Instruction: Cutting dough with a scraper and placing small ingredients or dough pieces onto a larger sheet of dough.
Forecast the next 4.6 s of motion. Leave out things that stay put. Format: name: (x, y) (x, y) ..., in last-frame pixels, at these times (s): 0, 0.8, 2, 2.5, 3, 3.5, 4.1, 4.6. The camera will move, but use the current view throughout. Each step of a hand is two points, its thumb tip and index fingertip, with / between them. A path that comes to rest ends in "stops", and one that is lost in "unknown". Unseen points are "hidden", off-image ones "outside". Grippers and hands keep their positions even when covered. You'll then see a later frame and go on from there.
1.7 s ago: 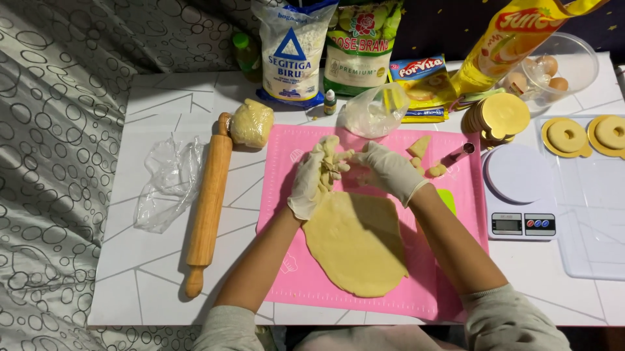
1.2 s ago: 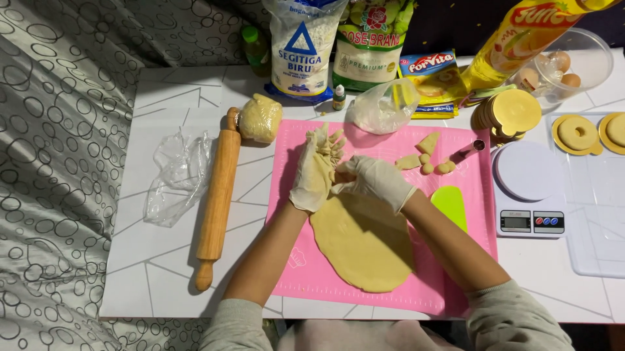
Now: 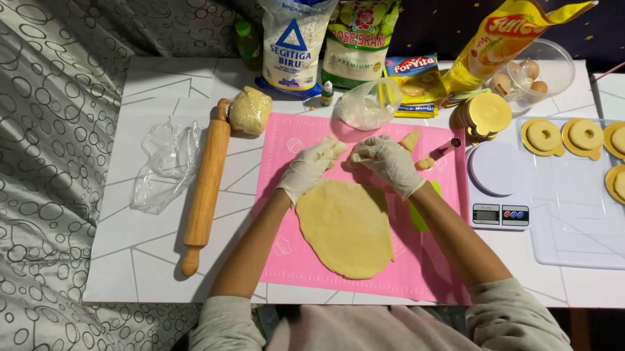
small lump of dough scraps: (335, 152) (341, 162) (341, 154) (355, 164) (361, 162) (367, 164) (362, 171) (343, 170)
left hand: (336, 152)/(340, 141) (338, 173)/(335, 168) (350, 170)/(344, 157) (358, 155)/(357, 164) (364, 155)/(356, 165) (364, 164)/(357, 161) (373, 170)/(368, 165) (332, 151)/(352, 167)
right hand: (353, 159)/(352, 155) (361, 168)/(357, 166) (355, 157)/(349, 150) (349, 176)/(361, 140) (364, 155)/(359, 143) (367, 163)/(360, 149) (371, 162)/(374, 173) (375, 158)/(362, 162)

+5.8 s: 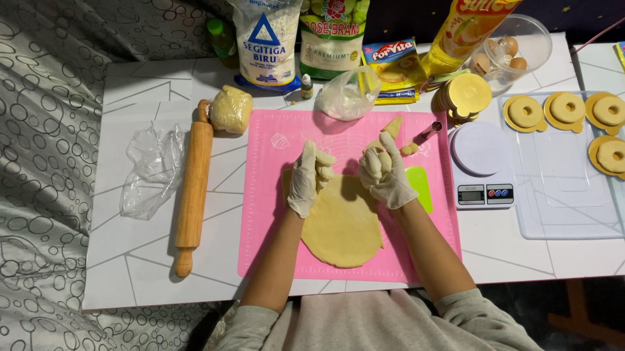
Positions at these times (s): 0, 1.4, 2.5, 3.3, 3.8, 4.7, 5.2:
small lump of pale dough: (382, 162) (373, 160) (375, 160) (365, 157) hidden hidden hidden
left hand: (306, 144)/(331, 161) (303, 143)/(328, 145) (311, 148)/(319, 165) (308, 151)/(325, 165) (304, 145)/(304, 171) (304, 144)/(323, 135) (306, 145)/(322, 149)
right hand: (386, 134)/(381, 166) (383, 130)/(360, 144) (382, 135)/(369, 157) (371, 139)/(355, 137) (364, 142)/(354, 133) (341, 150)/(340, 142) (373, 142)/(358, 139)

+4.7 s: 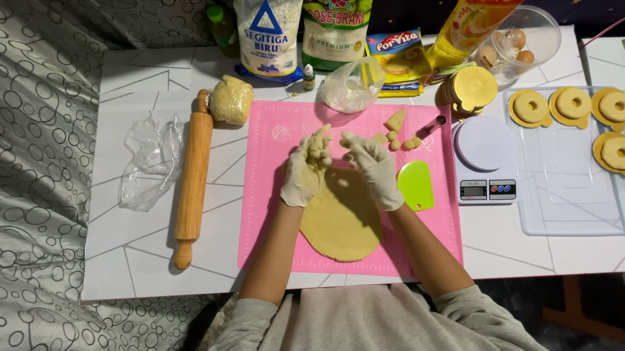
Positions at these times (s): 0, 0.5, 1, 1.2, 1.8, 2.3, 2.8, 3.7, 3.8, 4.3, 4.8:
left hand: (306, 137)/(325, 128) (308, 139)/(325, 143) (301, 138)/(323, 136) (297, 139)/(319, 146) (304, 138)/(322, 132) (303, 141)/(321, 141) (299, 137)/(321, 136) (303, 139)/(321, 122) (307, 137)/(322, 123) (299, 136)/(327, 136) (294, 138)/(320, 130)
right hand: (345, 144)/(343, 136) (376, 136)/(361, 133) (377, 138)/(362, 135) (376, 138)/(362, 135) (371, 140)/(361, 137) (376, 140)/(361, 134) stops

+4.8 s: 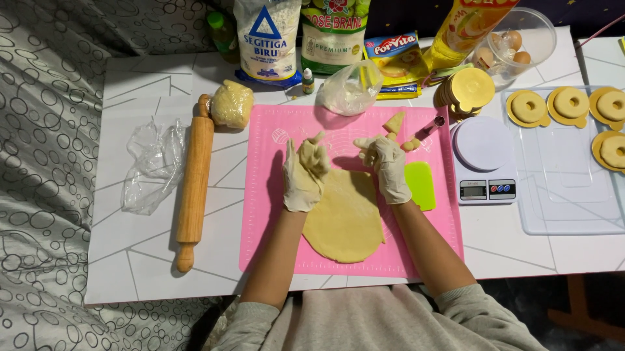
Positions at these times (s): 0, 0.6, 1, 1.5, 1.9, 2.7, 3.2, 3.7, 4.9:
left hand: (293, 139)/(319, 131) (295, 136)/(314, 123) (299, 138)/(321, 137) (310, 138)/(325, 132) (294, 137)/(321, 134) (296, 141)/(313, 152) (297, 141)/(323, 140) (298, 136)/(325, 136) (327, 148)/(316, 125)
right hand: (376, 140)/(361, 135) (376, 139)/(360, 135) (377, 139)/(360, 135) (379, 138)/(361, 135) (378, 138)/(361, 136) (377, 138)/(361, 136) (378, 139)/(361, 137) (379, 138)/(361, 137) (396, 116)/(379, 125)

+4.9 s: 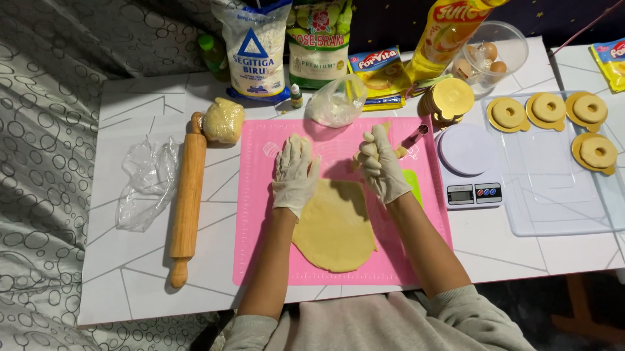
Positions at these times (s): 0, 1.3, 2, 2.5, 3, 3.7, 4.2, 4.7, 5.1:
small lump of pale dough: (372, 153) (377, 129) (412, 115) (406, 118) (396, 121) (394, 133) (362, 136) (381, 137) (373, 132)
left hand: (318, 159)/(306, 138) (328, 162)/(315, 137) (332, 177)/(339, 175) (328, 163)/(337, 163) (309, 160)/(320, 142) (302, 143)/(317, 147) (302, 141)/(315, 146) (314, 152)/(311, 163) (313, 146)/(312, 158)
right hand: (381, 126)/(366, 135) (395, 97)/(365, 103) (432, 87)/(423, 112) (421, 90)/(404, 93) (399, 100)/(388, 81) (398, 100)/(377, 121) (360, 113)/(341, 107) (382, 101)/(360, 122) (375, 111)/(361, 106)

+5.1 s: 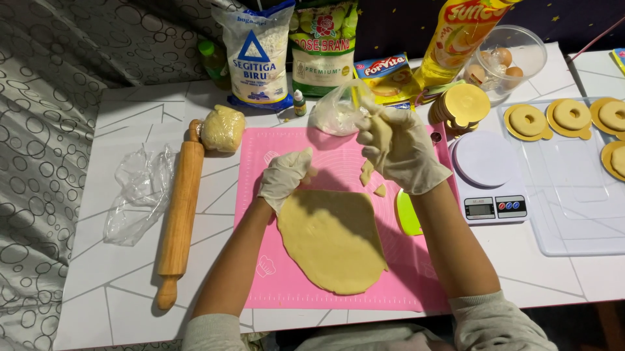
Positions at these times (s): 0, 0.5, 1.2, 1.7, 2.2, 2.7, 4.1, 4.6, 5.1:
small lump of pale dough: (381, 134) (382, 139) (389, 137) (369, 140) (367, 145) (371, 126) (360, 142) (358, 136) (357, 134)
right hand: (383, 110)/(366, 106) (385, 99)/(366, 122) (394, 100)/(360, 123) (376, 102)/(344, 113) (367, 118)/(348, 109) (363, 139)/(352, 102) (366, 136)/(341, 107) (362, 151)/(342, 112) (351, 133)/(343, 119)

